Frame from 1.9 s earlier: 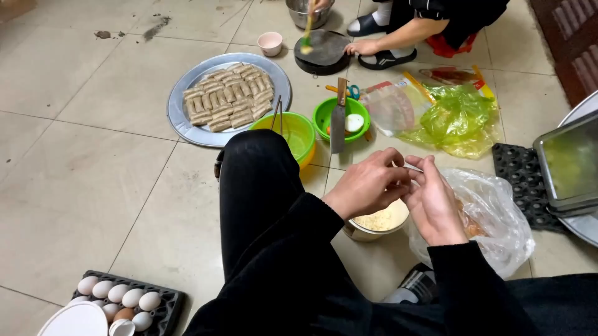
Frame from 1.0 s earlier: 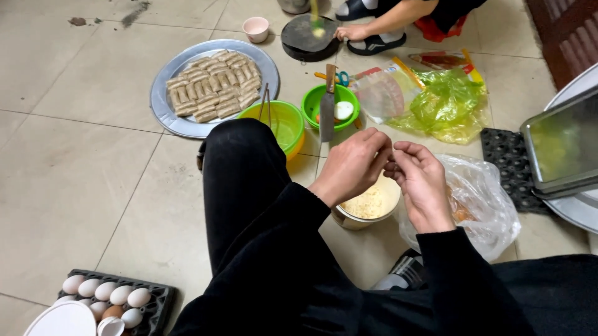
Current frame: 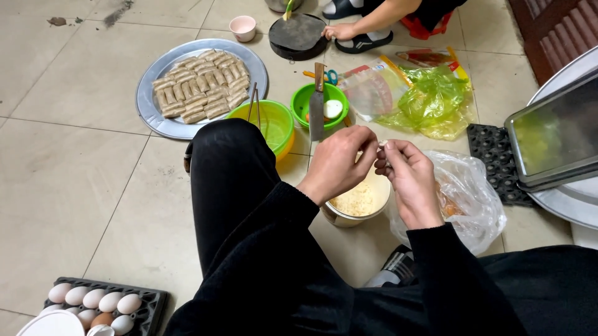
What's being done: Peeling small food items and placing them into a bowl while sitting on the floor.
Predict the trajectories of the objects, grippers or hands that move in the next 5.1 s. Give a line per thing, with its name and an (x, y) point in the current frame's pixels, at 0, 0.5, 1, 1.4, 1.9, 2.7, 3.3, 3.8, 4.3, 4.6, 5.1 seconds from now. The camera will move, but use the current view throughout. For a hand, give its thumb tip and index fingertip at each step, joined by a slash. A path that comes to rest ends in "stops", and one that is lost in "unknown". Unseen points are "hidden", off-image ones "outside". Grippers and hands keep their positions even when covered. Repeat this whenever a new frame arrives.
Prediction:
small pale food piece: (381, 146) (382, 148) (384, 147) (394, 146) (383, 146) (391, 145) (381, 147) (390, 147) (390, 150) (387, 152) (398, 151)
left hand: (373, 145)/(370, 146) (375, 145)/(371, 147) (377, 147)/(375, 148) (369, 133)/(368, 135) (377, 147)/(374, 149) (361, 126)/(362, 130) (374, 147)/(372, 150) (369, 135)/(366, 136) (378, 144)/(372, 142) (378, 147)/(374, 148) (373, 143)/(369, 152)
right hand: (387, 145)/(382, 146) (390, 145)/(387, 146) (389, 146)/(385, 148) (402, 142)/(397, 145) (389, 146)/(385, 148) (397, 146)/(393, 147) (384, 147)/(380, 150) (392, 146)/(389, 150) (395, 148)/(391, 151) (391, 150)/(388, 154) (400, 144)/(396, 148)

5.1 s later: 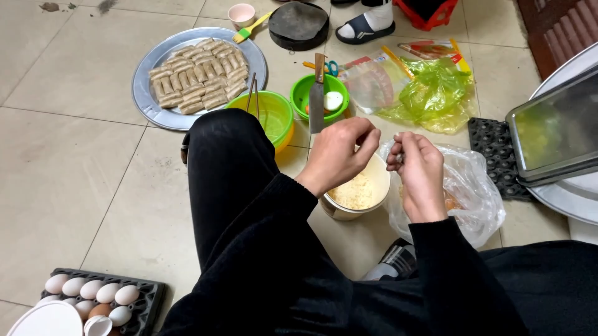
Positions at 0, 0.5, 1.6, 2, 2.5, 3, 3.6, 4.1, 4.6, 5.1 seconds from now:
small pale food piece: (398, 142) (385, 150) (389, 142) (385, 142) (387, 141) (384, 136) (381, 140) (378, 136) stops
right hand: (400, 135)/(396, 139) (414, 129)/(395, 130) (391, 145)/(394, 132) (385, 146)/(390, 132) (388, 145)/(394, 130) (385, 143)/(382, 139) (385, 143)/(379, 143) (379, 142)/(376, 139) (383, 137)/(378, 138) (382, 137)/(377, 137)

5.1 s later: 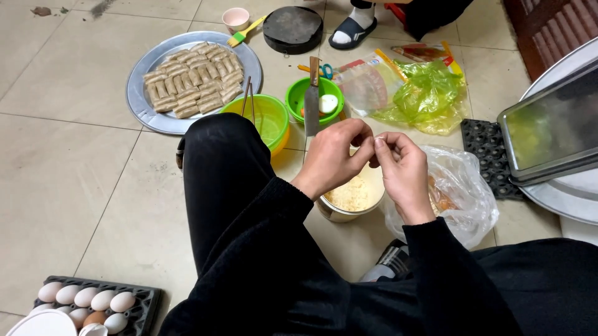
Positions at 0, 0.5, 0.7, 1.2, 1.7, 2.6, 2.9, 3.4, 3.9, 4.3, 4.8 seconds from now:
left hand: (369, 143)/(365, 144) (368, 138)/(363, 141) (370, 140)/(367, 141) (366, 127)/(365, 130) (366, 140)/(364, 135) (368, 152)/(390, 123) (365, 192)/(389, 157) (373, 179)/(374, 168) (386, 201)/(387, 183) (377, 192)/(379, 178) (377, 194)/(377, 181)
right hand: (378, 141)/(374, 140) (379, 143)/(374, 142) (379, 142)/(374, 143) (383, 142)/(380, 144) (375, 152)/(380, 145) (422, 131)/(390, 129) (430, 134)/(407, 133) (496, 143)/(487, 138) (436, 186)/(432, 185) (429, 194)/(432, 185) (430, 198)/(431, 197)

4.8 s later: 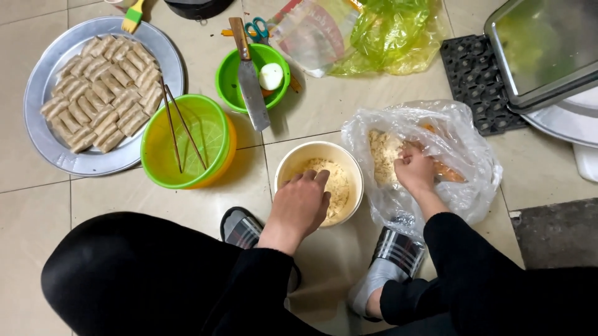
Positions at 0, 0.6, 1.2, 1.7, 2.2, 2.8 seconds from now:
pale shredded food clump: (403, 157) (412, 167) (398, 161) (345, 152) (329, 171) (326, 167)
left hand: (326, 196)/(324, 177) (333, 196)/(333, 184) (335, 196)/(334, 184) (325, 173)/(324, 160) (320, 171)/(320, 162) (308, 158)/(306, 155)
right hand: (398, 161)/(399, 158) (420, 156)/(413, 156) (403, 139)/(387, 151) (353, 119)/(326, 137) (338, 128)/(313, 149) (321, 145)/(320, 148)

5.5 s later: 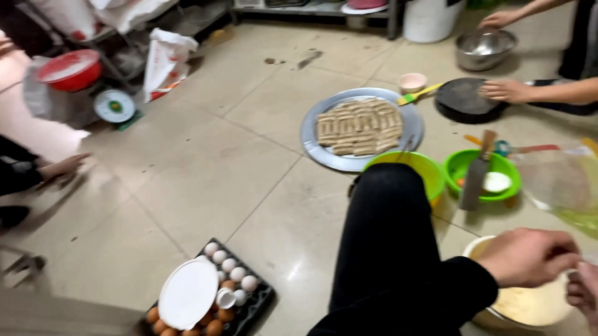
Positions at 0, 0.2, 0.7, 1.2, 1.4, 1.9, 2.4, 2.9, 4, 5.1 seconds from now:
pale shredded food clump: hidden (585, 281) outside (580, 271) (577, 268) (575, 266) (576, 266) (571, 284) (585, 285) (570, 265)
left hand: (570, 259)/(568, 258) (577, 270)/(577, 267) (566, 241)/(562, 239) (567, 257)/(562, 254) (571, 258)/(570, 260) (569, 264)/(566, 259) (570, 264)/(561, 263) (551, 246)/(545, 245) (576, 262)/(573, 261) (562, 247)/(566, 260)
right hand: (585, 268)/(570, 269) (592, 282)/(582, 283) outside (592, 270)/(588, 270) (582, 267)/(572, 267) (584, 264)/(574, 266) (582, 261)/(568, 264) (572, 262)/(561, 265) (584, 262)/(576, 264) (580, 259)/(571, 257)

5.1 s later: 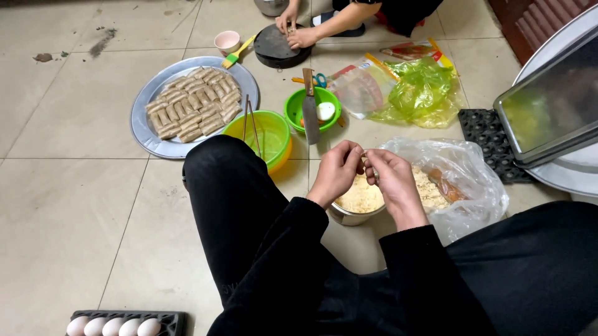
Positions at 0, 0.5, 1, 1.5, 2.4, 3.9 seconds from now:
pale shredded food clump: (366, 160) (367, 159) (365, 162) (368, 159) (377, 166) (378, 164)
left hand: (357, 149)/(363, 157) (357, 152)/(359, 153) (360, 154)/(364, 158) (354, 148)/(358, 154) (363, 159)/(364, 157) (374, 163)/(374, 159)
right hand: (369, 152)/(366, 153) (372, 155)/(366, 157) (368, 158)/(362, 161) (376, 154)/(370, 159) (389, 144)/(374, 147) (387, 144)/(377, 143)

